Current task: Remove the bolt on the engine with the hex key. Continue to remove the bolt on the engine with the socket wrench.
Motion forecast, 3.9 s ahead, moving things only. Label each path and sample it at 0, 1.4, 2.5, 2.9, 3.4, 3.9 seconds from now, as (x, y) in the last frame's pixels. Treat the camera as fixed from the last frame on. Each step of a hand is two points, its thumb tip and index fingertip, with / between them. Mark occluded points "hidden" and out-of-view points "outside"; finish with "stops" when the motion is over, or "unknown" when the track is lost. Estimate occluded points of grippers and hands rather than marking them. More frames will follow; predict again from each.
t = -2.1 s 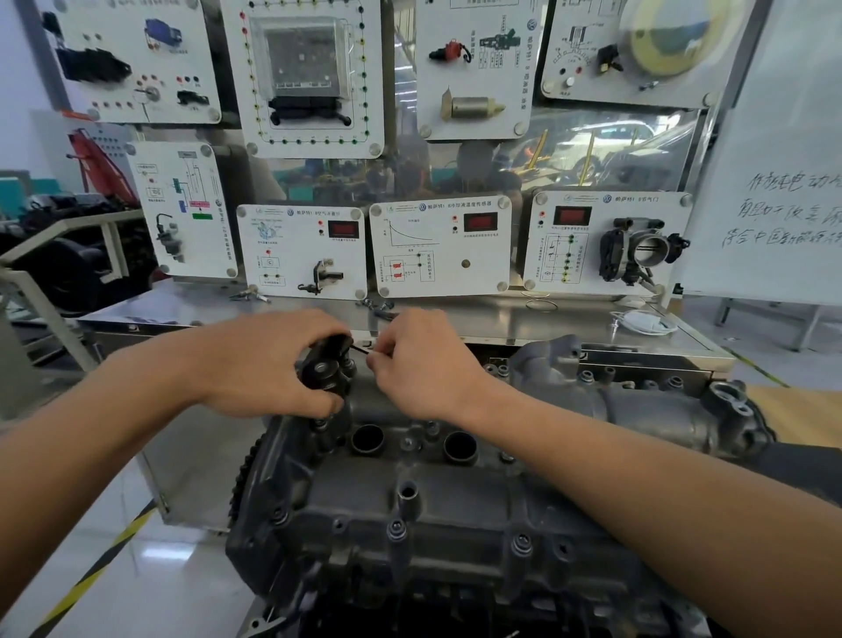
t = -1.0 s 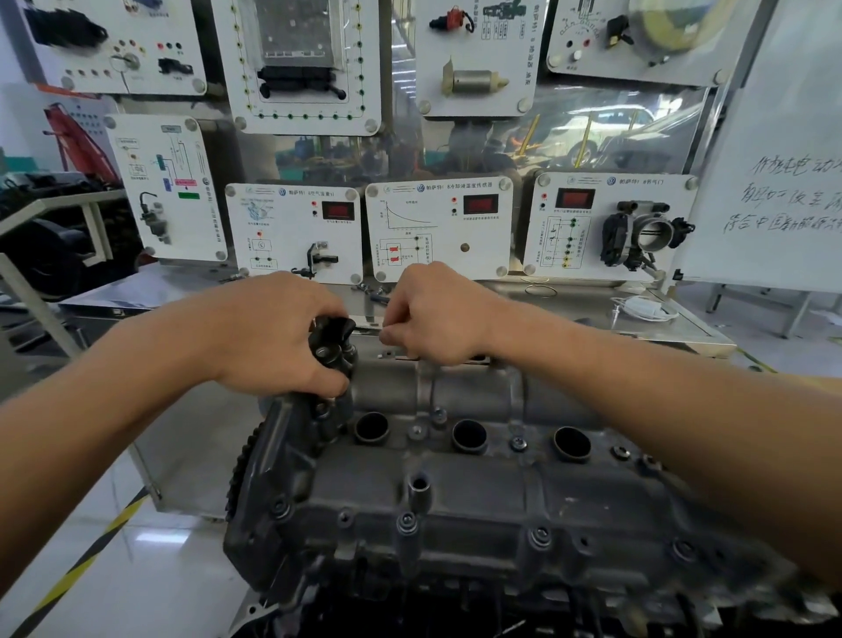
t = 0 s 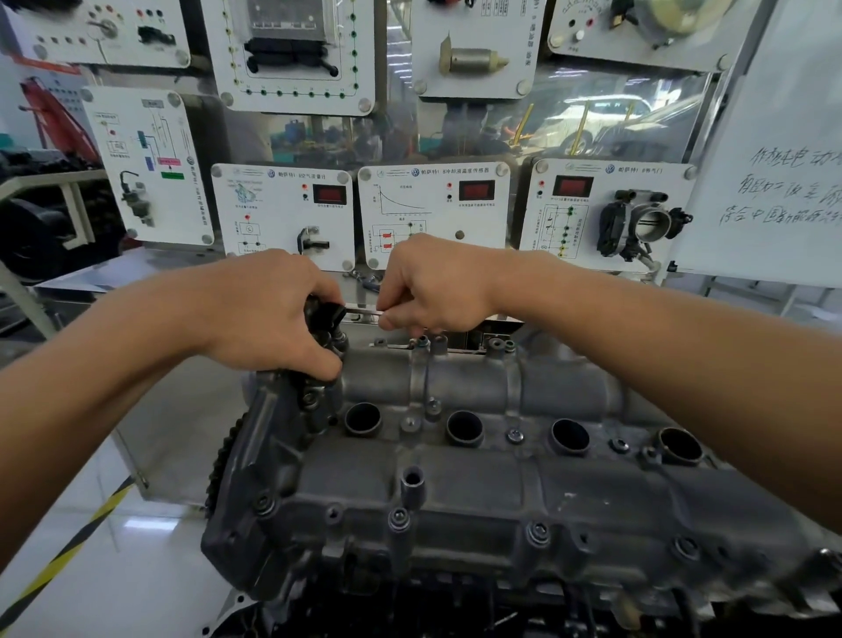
L-shaped metal hex key: (368, 313) (358, 266) outside hidden hidden hidden
left hand: (347, 362)/(348, 318) (343, 244)/(360, 213) outside outside outside outside
right hand: (381, 316)/(411, 329) (371, 265)/(394, 271) outside unknown

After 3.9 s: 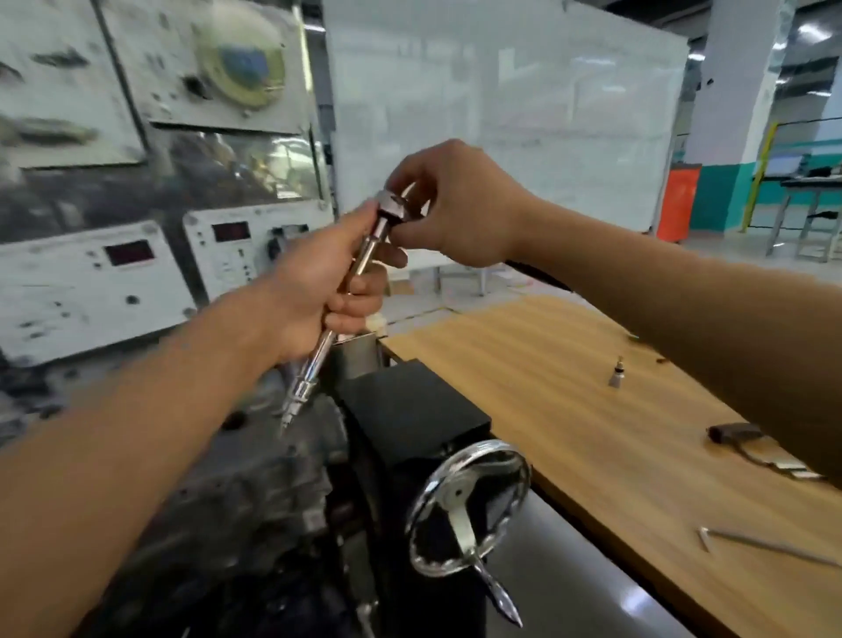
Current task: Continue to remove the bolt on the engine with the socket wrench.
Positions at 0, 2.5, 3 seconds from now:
ratchet wrench with socket extension: (389, 209) outside outside
left hand: (380, 200)/(398, 272) outside outside
right hand: (399, 229)/(390, 211) outside outside/(63, 327)

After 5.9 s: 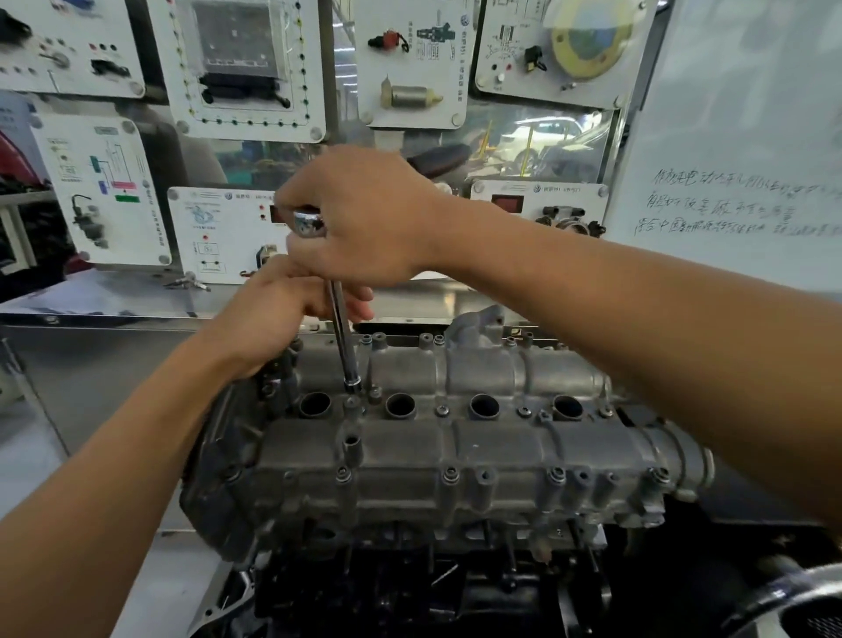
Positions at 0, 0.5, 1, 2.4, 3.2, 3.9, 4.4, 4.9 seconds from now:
ratchet wrench with socket extension: (313, 224) (343, 218) (354, 229) (364, 239) (349, 237) (356, 227) (350, 226) (334, 228)
left hand: (331, 299)/(371, 302) (377, 324)/(380, 360) (379, 334)/(380, 369) (384, 342)/(386, 378) (374, 305)/(390, 315) (357, 316)/(371, 334) (370, 302)/(379, 304) (368, 300)/(378, 309)
right hand: (289, 231)/(327, 232) (316, 215)/(322, 222) (328, 194)/(313, 200) (352, 216)/(357, 223) (305, 247)/(336, 241) (335, 227)/(348, 231) (305, 227)/(341, 227) (272, 222)/(330, 238)

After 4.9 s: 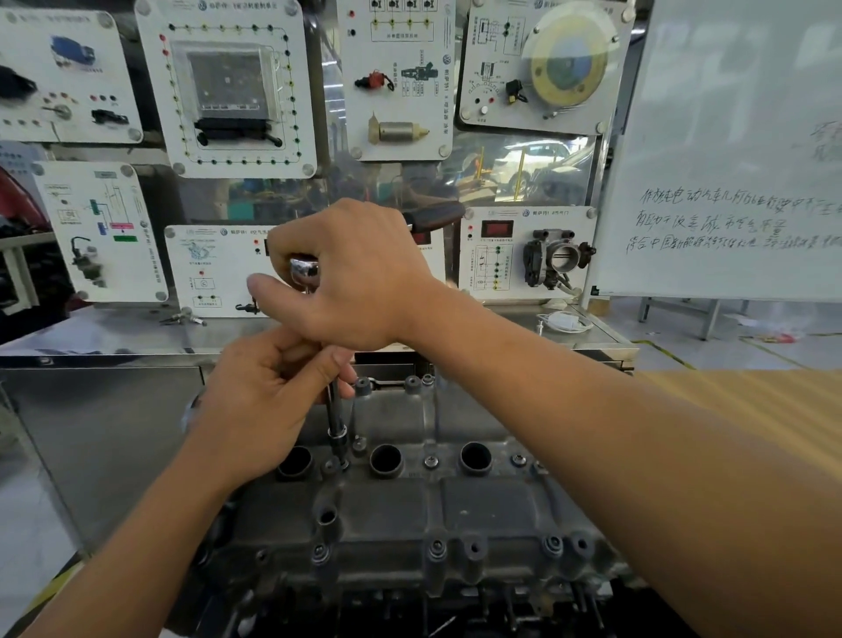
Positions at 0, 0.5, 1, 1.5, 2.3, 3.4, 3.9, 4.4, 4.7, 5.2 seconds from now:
ratchet wrench with socket extension: (308, 272) (337, 289) (335, 279) (335, 272) (310, 284) (321, 284) (321, 279) (321, 274) (330, 271) (365, 278)
left hand: (344, 342)/(356, 349) (330, 373)/(354, 420) (337, 360)/(354, 369) (337, 358)/(355, 378) (330, 345)/(349, 364) unknown
right hand: (245, 269)/(304, 283) (313, 287)/(325, 285) (281, 269)/(316, 267) (277, 267)/(316, 270) (260, 267)/(311, 292) (276, 274)/(327, 297) unknown

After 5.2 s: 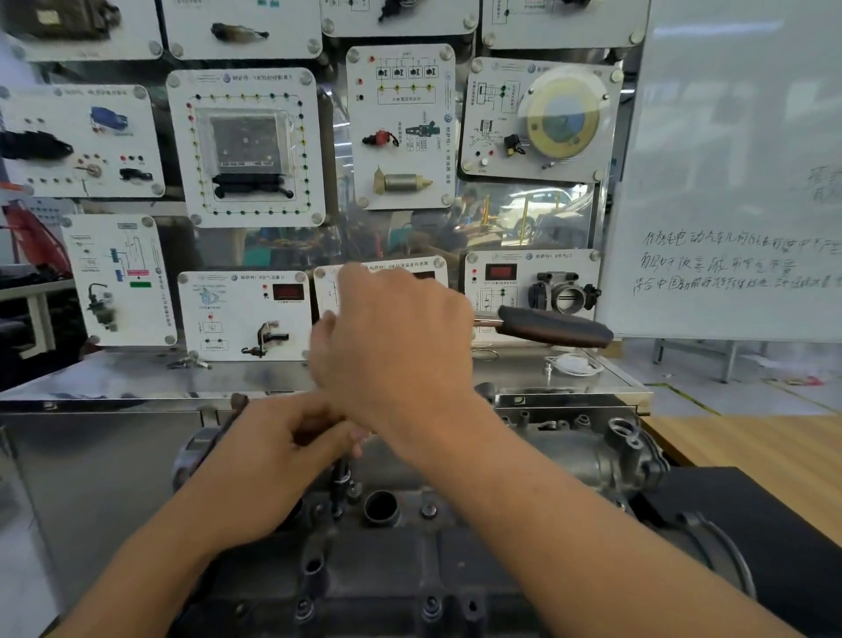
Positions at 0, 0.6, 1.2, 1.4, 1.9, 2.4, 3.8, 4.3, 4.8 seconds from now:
ratchet wrench with socket extension: (358, 322) (378, 329) (338, 312) (348, 319) (334, 310) (309, 304) (328, 299) stops
left hand: (362, 422)/(354, 455) (362, 484)/(378, 473) (346, 479)/(360, 480) (346, 476)/(367, 477) (347, 472)/(349, 481) (346, 471)/(346, 478) (352, 469)/(356, 475) (351, 473)/(352, 476) (349, 474)/(347, 480)
right hand: (337, 312)/(355, 318) (365, 303)/(378, 311) (310, 314)/(322, 310) (346, 319)/(347, 319) (314, 311)/(300, 303) (256, 316)/(288, 315) (278, 304)/(320, 315) (268, 308)/(313, 318) (270, 305)/(316, 318)

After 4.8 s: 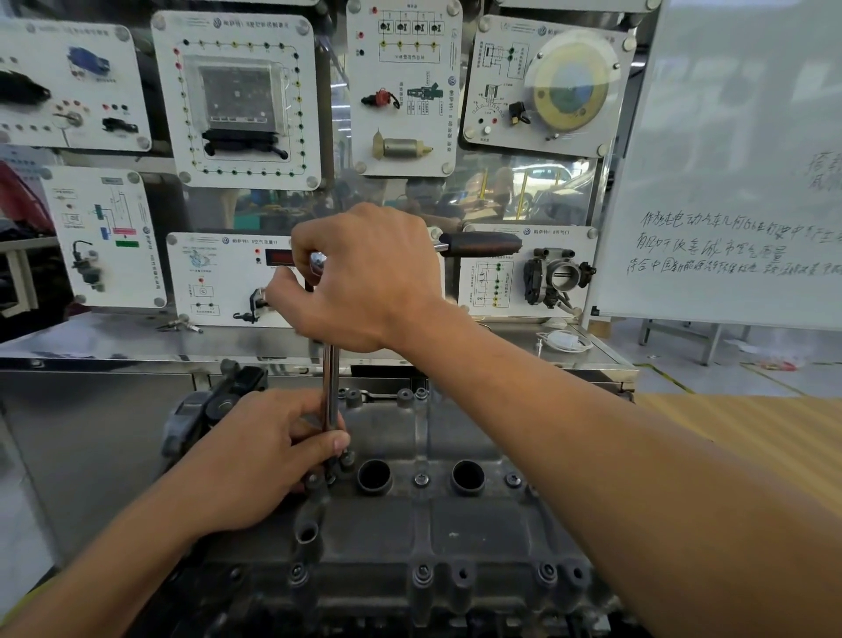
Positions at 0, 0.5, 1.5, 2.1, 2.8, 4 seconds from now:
ratchet wrench with socket extension: (322, 263) (243, 289) (339, 268) (365, 284) (354, 273) outside
left hand: (346, 434)/(344, 440) (340, 438)/(331, 453) (357, 428)/(343, 442) (361, 425)/(350, 449) (339, 415)/(338, 449) outside
right hand: (270, 264)/(316, 279) (204, 275)/(256, 302) (288, 268)/(331, 280) (341, 298)/(358, 289) (303, 264)/(339, 275) outside

